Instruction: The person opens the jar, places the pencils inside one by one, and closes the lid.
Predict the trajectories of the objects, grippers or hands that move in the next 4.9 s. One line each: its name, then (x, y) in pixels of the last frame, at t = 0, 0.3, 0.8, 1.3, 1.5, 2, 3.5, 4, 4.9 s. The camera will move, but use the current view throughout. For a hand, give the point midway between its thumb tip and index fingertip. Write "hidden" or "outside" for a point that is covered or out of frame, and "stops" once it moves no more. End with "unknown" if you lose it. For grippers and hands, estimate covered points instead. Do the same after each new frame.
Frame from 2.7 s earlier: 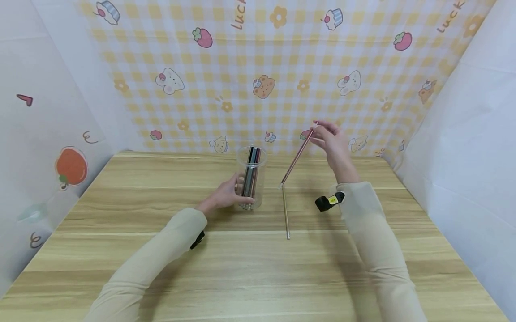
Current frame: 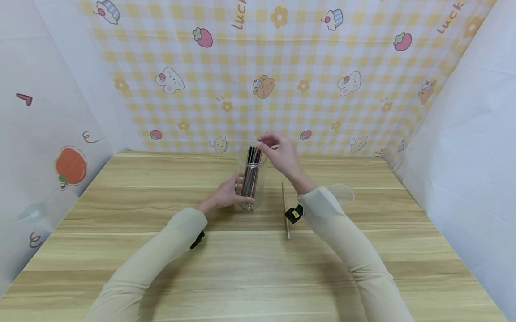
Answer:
red pencil: (253, 174) (252, 175) (251, 176) (246, 181) stops
yellow pencil: (285, 210) (285, 210) (285, 210) (285, 210) (285, 210) (285, 210) (288, 211) (289, 210) (296, 179)
right hand: (255, 142) (252, 145) (252, 145) (253, 148) (252, 148) (264, 133) (280, 189) (282, 185) (298, 145)

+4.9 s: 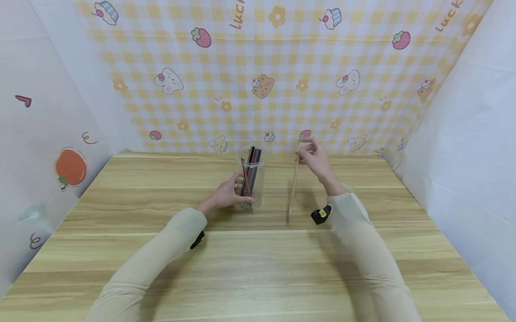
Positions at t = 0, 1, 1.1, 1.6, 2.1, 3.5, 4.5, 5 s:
yellow pencil: (295, 178) (290, 129) (286, 131) (261, 159) (255, 173) (258, 174) hidden hidden
right hand: (297, 145) (315, 100) (309, 101) (269, 127) (258, 145) (258, 146) (252, 147) (238, 159)

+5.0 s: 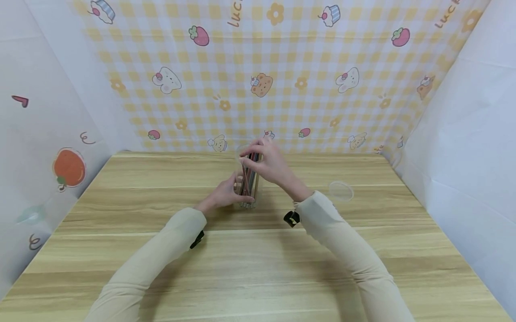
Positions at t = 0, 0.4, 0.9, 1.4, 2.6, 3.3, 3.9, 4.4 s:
right hand: (237, 159) (241, 155) (250, 149) (260, 140) (335, 171) (346, 191) (341, 193) (342, 183)

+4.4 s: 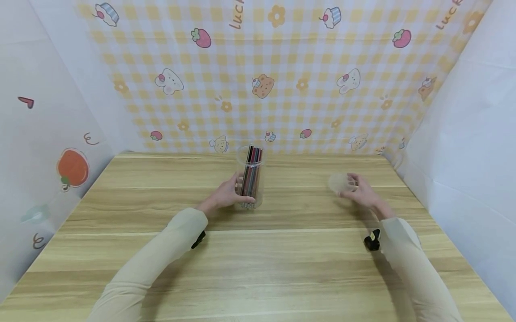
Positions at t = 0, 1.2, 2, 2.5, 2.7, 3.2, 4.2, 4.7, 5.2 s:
clear round plastic lid: (341, 183) (313, 171) (311, 168) (306, 165) (300, 158) (289, 152) (276, 144) (257, 148) (249, 152)
right hand: (343, 183) (313, 172) (312, 170) (306, 162) (301, 155) (290, 148) (274, 144) (252, 149) (243, 152)

